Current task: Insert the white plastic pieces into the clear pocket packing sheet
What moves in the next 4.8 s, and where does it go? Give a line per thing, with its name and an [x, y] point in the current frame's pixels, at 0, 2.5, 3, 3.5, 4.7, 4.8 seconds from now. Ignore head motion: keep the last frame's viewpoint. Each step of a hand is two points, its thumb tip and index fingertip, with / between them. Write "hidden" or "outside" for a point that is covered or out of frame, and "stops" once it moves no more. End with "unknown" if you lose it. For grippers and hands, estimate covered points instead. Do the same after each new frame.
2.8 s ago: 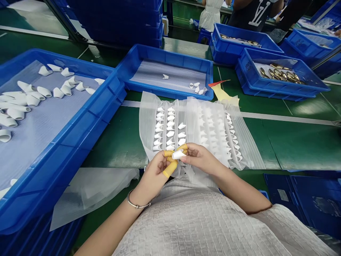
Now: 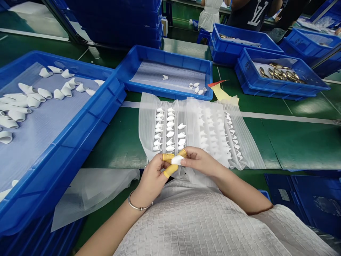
white plastic piece: [177, 160] [181, 120] stops
left hand: [176, 164]/[173, 161] outside/[25, 190] [7, 195]/[15, 188] outside [156, 146]/[160, 146] [162, 150]/[162, 149]

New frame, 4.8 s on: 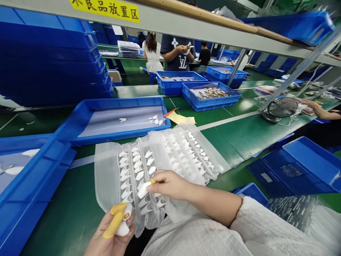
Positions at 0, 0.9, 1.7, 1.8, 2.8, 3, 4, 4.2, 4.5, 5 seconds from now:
white plastic piece: [144, 190] [147, 204] [144, 204] [145, 203] stops
white plastic piece: [127, 211] [140, 213] [136, 215] hidden hidden hidden [138, 216] [138, 217] [138, 215] hidden
white plastic piece: [122, 229] [135, 224] hidden hidden hidden hidden hidden hidden hidden hidden
left hand: [124, 206]/[127, 202] [150, 211]/[148, 200] [146, 207]/[143, 210] [142, 208]/[142, 215] [146, 211]/[140, 223] [146, 213]/[141, 223] [144, 211]/[144, 214] [145, 211]/[143, 217] stops
right hand: [143, 193]/[154, 192] [141, 192]/[152, 198] [145, 208]/[145, 200] [145, 210]/[145, 202] [142, 208]/[146, 202] [145, 191]/[150, 203] [148, 212]/[145, 196] [146, 204]/[153, 204] [148, 212]/[148, 204] [148, 199]/[153, 201]

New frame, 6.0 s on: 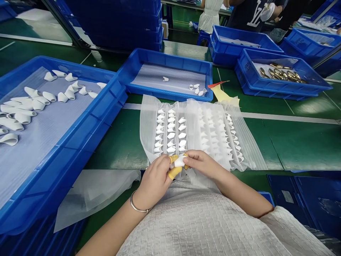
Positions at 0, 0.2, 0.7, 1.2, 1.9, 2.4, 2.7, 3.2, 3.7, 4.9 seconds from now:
white plastic piece: [180, 161] [180, 162] [178, 160] [179, 161] [179, 159] [180, 160] [178, 162] [182, 114] stops
white plastic piece: hidden hidden hidden hidden [170, 164] [170, 166] [170, 167] [169, 157] [169, 159] [179, 160]
left hand: [180, 166]/[173, 168] [178, 166]/[172, 169] [177, 164]/[171, 169] [175, 164]/[171, 170] [178, 164]/[170, 169] [176, 164]/[170, 170] [177, 165]/[171, 170] [169, 160]/[172, 151] [168, 159]/[168, 149] [178, 166]/[177, 160]
right hand: [181, 158]/[187, 167] [181, 164]/[182, 164] [182, 166]/[181, 157] [181, 166]/[181, 159] [178, 163]/[183, 158] [183, 150]/[184, 159] [180, 156]/[181, 163] [187, 113]/[185, 116] [181, 118]/[179, 120] [178, 148]/[185, 159]

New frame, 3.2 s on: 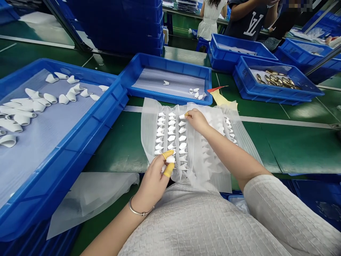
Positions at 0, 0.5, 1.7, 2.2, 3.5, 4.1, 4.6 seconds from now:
white plastic piece: [170, 159] [171, 161] [180, 162] [179, 159] stops
left hand: [170, 163]/[173, 154] [170, 161]/[169, 151] [179, 168]/[179, 163] [178, 165]/[178, 158] [176, 165]/[176, 161] [175, 165]/[174, 162] [176, 165]/[174, 163]
right hand: [187, 116]/[186, 119] [182, 121]/[180, 122] [180, 150]/[186, 161] [181, 161]/[181, 159] [181, 159]/[185, 164] [181, 167]/[181, 159] [181, 165]/[181, 161]

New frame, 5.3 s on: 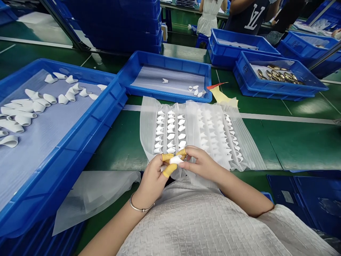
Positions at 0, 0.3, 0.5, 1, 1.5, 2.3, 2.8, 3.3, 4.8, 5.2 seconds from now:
white plastic piece: [176, 160] [175, 158] [177, 160] [176, 158] [177, 159] [180, 165] [182, 111] stops
white plastic piece: hidden hidden hidden hidden hidden hidden [162, 160] [163, 157] [176, 161] [171, 156]
left hand: [174, 163]/[172, 160] [174, 163]/[172, 161] [175, 164]/[173, 162] [173, 162]/[172, 160] [175, 164]/[173, 158] [177, 168]/[178, 168] [166, 162]/[169, 155] [158, 151]/[165, 148] [175, 167]/[173, 165] [171, 162]/[169, 155]
right hand: [178, 164]/[179, 161] [178, 162]/[178, 157] [178, 157]/[182, 165] [178, 163]/[178, 156] [178, 164]/[179, 159] [181, 158]/[181, 164] [186, 109]/[185, 112] [179, 117]/[179, 118] [178, 144]/[181, 152] [175, 154]/[178, 157]

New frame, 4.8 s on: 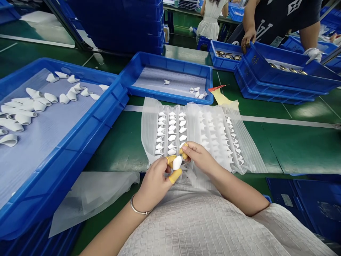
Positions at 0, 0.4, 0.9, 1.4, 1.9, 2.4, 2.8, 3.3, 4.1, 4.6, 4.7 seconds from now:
left hand: [177, 169]/[174, 167] [172, 164]/[170, 157] [172, 162]/[170, 160] [172, 165]/[171, 159] [171, 164]/[170, 160] [173, 165]/[172, 161] [172, 164]/[170, 163] [174, 165]/[172, 164] [174, 165]/[173, 162] stops
right hand: [180, 146]/[182, 154] [177, 156]/[180, 159] [177, 166]/[175, 159] [177, 162]/[179, 162] [176, 161]/[180, 165] [177, 158]/[182, 167] [175, 167]/[175, 160] [177, 155]/[182, 164] [177, 158]/[181, 165] [178, 167]/[179, 161] [178, 166]/[179, 161]

